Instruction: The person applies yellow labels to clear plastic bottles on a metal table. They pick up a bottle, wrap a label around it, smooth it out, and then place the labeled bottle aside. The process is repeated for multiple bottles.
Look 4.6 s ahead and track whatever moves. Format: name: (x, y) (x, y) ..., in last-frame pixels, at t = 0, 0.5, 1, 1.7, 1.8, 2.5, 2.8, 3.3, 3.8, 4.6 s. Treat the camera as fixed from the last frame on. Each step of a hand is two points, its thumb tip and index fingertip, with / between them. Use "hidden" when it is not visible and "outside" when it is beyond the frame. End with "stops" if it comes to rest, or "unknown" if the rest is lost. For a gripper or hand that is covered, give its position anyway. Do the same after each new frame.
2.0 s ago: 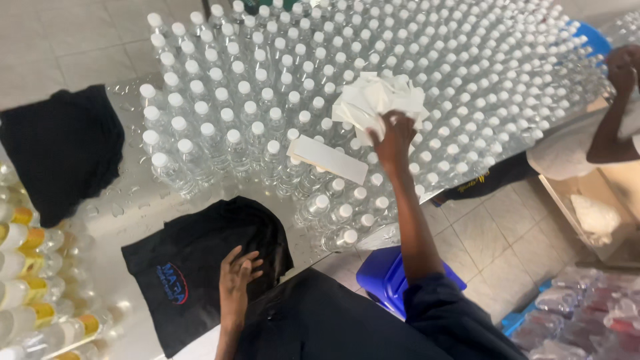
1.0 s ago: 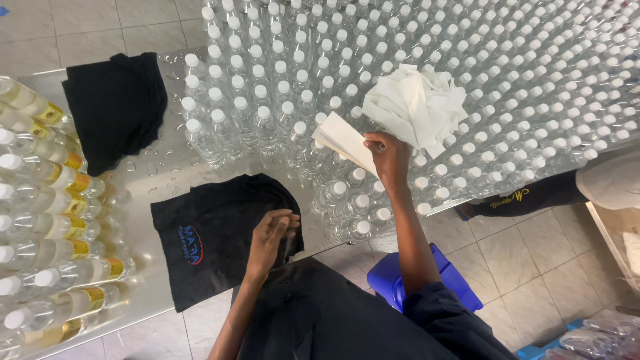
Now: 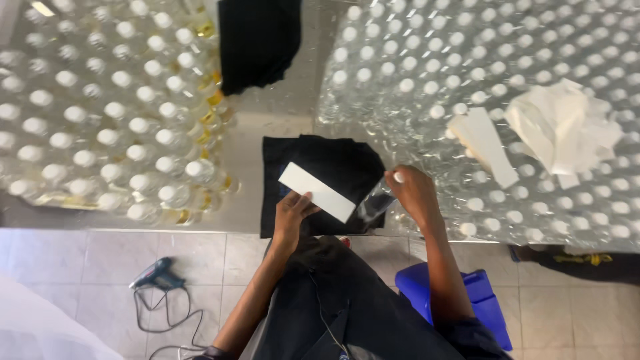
clear plastic bottle with white cap: (378, 199) (317, 191) (326, 194) stops
yellow bottle label: (317, 192) (319, 210) (333, 198) (345, 184) (342, 187) (342, 205) (347, 226) (346, 235) (325, 222) (332, 238)
white label backing strip: (317, 192) (319, 210) (333, 193) (345, 188) (340, 191) (340, 202) (340, 213) (336, 218) (328, 221) (323, 223)
left hand: (307, 195)/(309, 194) (303, 203)/(301, 198) (320, 197)/(324, 195) (306, 194)/(312, 193) (301, 191)/(306, 191) (339, 202)/(339, 194) (353, 214)/(347, 192) (332, 198)/(343, 195) (303, 187)/(306, 186) (337, 225)/(331, 207)
right hand: (382, 173)/(392, 182) (319, 168)/(320, 156) (326, 203)/(323, 189) (381, 189)/(377, 190) (378, 201)/(376, 203) (353, 199)/(349, 194) (351, 204)/(346, 199) (350, 212)/(345, 209) (359, 230)/(343, 224) (359, 211)/(351, 178)

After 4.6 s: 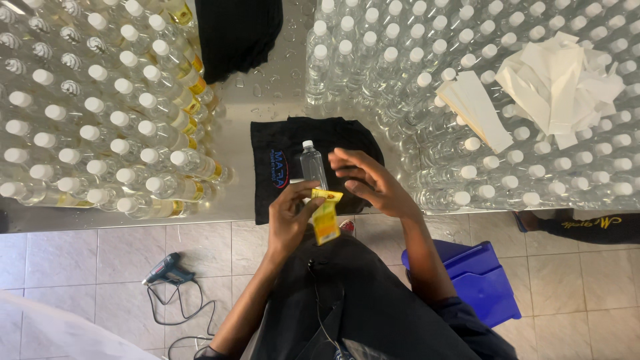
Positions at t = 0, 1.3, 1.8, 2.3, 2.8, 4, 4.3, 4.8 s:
clear plastic bottle with white cap: (313, 172) (313, 172) (313, 172) (313, 172) (313, 172) (310, 169) (308, 165) (271, 181)
yellow bottle label: (324, 214) (299, 169) (312, 187) (319, 196) (320, 198) (315, 190) (312, 186) (298, 198)
white label backing strip: (314, 200) (417, 175) (355, 162) (354, 167) (357, 172) (338, 168) (329, 171) (323, 177)
left hand: (325, 200)/(318, 182) (270, 164)/(262, 168) (284, 183)/(279, 190) (294, 199)/(290, 205) (295, 200)/(291, 205) (303, 191)/(279, 188) (315, 186)/(299, 180) (308, 202)/(297, 190)
right hand: (345, 184)/(335, 150) (390, 197)/(381, 175) (343, 180)/(345, 182) (346, 182)/(351, 186) (348, 184)/(353, 187) (325, 188)/(321, 188) (323, 186)/(318, 181) (324, 182)/(320, 182)

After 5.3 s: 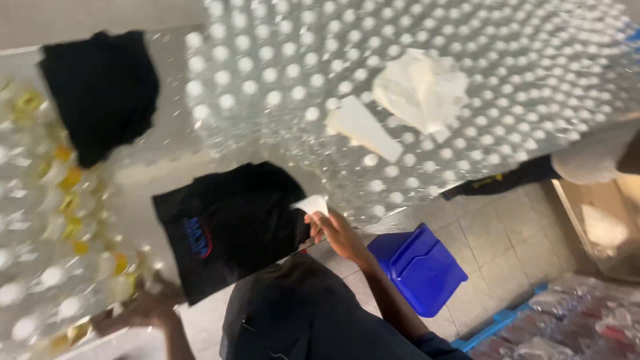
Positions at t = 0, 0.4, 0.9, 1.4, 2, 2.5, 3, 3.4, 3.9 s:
white label backing strip: (312, 206) (413, 91) stops
clear plastic bottle with white cap: (209, 135) (209, 135) (209, 135) (209, 135) (204, 129) (244, 197) (228, 219) (234, 218) (234, 218)
yellow bottle label: hidden (366, 125) (357, 122) (361, 120) (204, 239) (212, 244) (228, 240) (238, 228) (246, 249)
white label backing strip: hidden (366, 125) (357, 122) (361, 120) (204, 239) (212, 244) (228, 240) (238, 228) (242, 245)
left hand: (98, 315)/(115, 317) (142, 278)/(142, 271) (239, 238)/(215, 244) (262, 219)/(257, 213) (194, 246)/(191, 244) (183, 242)/(199, 238) (198, 237)/(203, 231) (218, 230)/(224, 227) (228, 232)/(232, 230)
right hand: (316, 213)/(307, 222) (416, 110)/(426, 96) (363, 132)/(368, 125) (368, 129)/(368, 126) (187, 115)/(188, 99) (233, 170)/(237, 164) (214, 204)/(213, 196) (228, 219)/(225, 191) (233, 233)/(230, 226)

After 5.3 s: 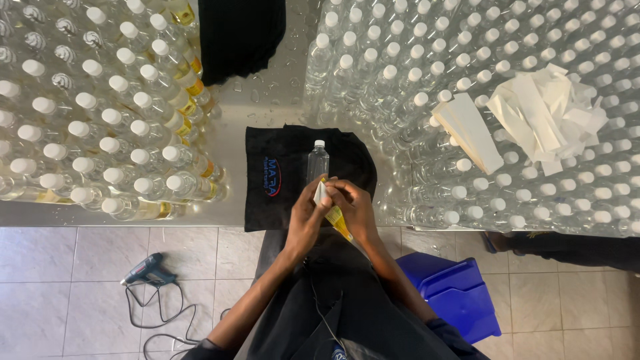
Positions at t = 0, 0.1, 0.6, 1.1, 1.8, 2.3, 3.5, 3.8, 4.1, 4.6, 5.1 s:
yellow bottle label: (335, 215) (334, 211) (336, 216) (340, 216) (337, 212) (330, 202) (349, 182) (315, 199) (311, 194) (303, 189) (295, 191)
white label backing strip: (324, 198) (324, 199) (325, 202) (329, 202) (328, 200) (319, 191) (314, 245) (286, 248) (289, 239) (289, 232) (289, 233)
left hand: (330, 197)/(325, 174) (318, 184)/(331, 179) (321, 178)/(334, 185) (327, 178)/(336, 184) (325, 173)/(335, 183) (301, 178)/(303, 176) (318, 188)/(319, 192) (293, 195)/(294, 199) (293, 189)/(289, 194) (291, 185)/(288, 191) (287, 189)/(284, 195)
right hand: (331, 184)/(324, 182) (324, 192)/(319, 190) (330, 192)/(325, 192) (334, 191)/(326, 191) (333, 187)/(325, 188) (341, 187)/(336, 186) (366, 208)/(371, 190) (337, 193)/(334, 190) (343, 195)/(345, 191) (352, 193)/(351, 192) (301, 191)/(312, 191)

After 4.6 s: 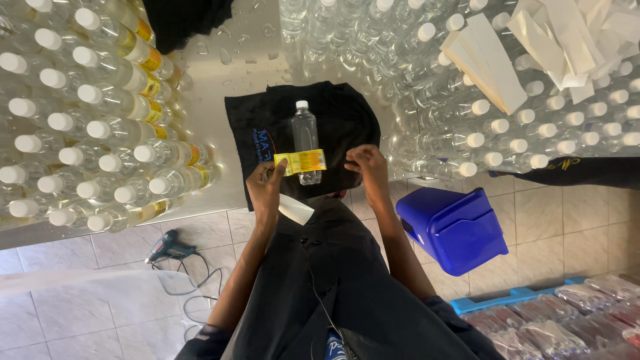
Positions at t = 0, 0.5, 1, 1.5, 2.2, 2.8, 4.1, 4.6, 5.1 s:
clear plastic bottle with white cap: (306, 143) (300, 141) (301, 144) (295, 146) (296, 144) (296, 144) (296, 144) (296, 144) (288, 141)
yellow bottle label: (301, 161) (292, 162) (304, 163) (279, 163) (289, 174) (293, 169) (295, 166) (296, 166) (279, 160)
white label backing strip: (294, 209) (294, 212) (291, 210) (281, 211) (275, 235) (265, 218) (265, 208) (272, 212) (269, 213)
left hand: (287, 159)/(286, 165) (283, 165)/(282, 172) (292, 171)/(290, 178) (276, 174)/(273, 182) (257, 178)/(261, 185) (262, 163)/(260, 171) (266, 160)/(265, 162) (271, 159)/(266, 158) (283, 161)/(261, 145)
right hand: (354, 153)/(353, 152) (299, 160)/(311, 157) (309, 141)/(306, 129) (279, 142)/(275, 135) (338, 153)/(292, 162) (314, 171)/(315, 170) (314, 169)/(316, 170) (313, 170)/(314, 167) (313, 167)/(309, 160)

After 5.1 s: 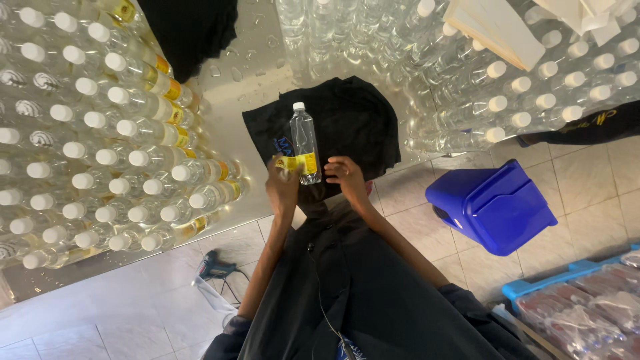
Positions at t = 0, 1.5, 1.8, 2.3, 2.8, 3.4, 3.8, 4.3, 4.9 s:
clear plastic bottle with white cap: (305, 143) (330, 117) (351, 122) (370, 183) (326, 177) (283, 176) (203, 140) hidden hidden
yellow bottle label: (299, 164) (346, 142) (372, 148) (380, 180) (360, 152) (297, 182) (218, 145) hidden hidden
white label backing strip: (298, 217) (332, 228) (360, 223) (407, 218) (349, 223) (300, 228) (262, 255) (313, 175) outside
left hand: (304, 164)/(280, 153) (345, 168)/(334, 152) (377, 163)/(352, 142) (402, 198)/(365, 136) (366, 167)/(319, 138) (316, 183)/(275, 162) (243, 211)/(240, 206) (263, 131)/(275, 125) (366, 145)/(344, 119)
right hand: (333, 166)/(328, 160) (339, 167)/(373, 132) (360, 167)/(424, 130) (383, 196)/(434, 171) (372, 195)/(375, 174) (295, 194)/(288, 160) (210, 156)/(203, 122) (303, 180)/(288, 155) outside

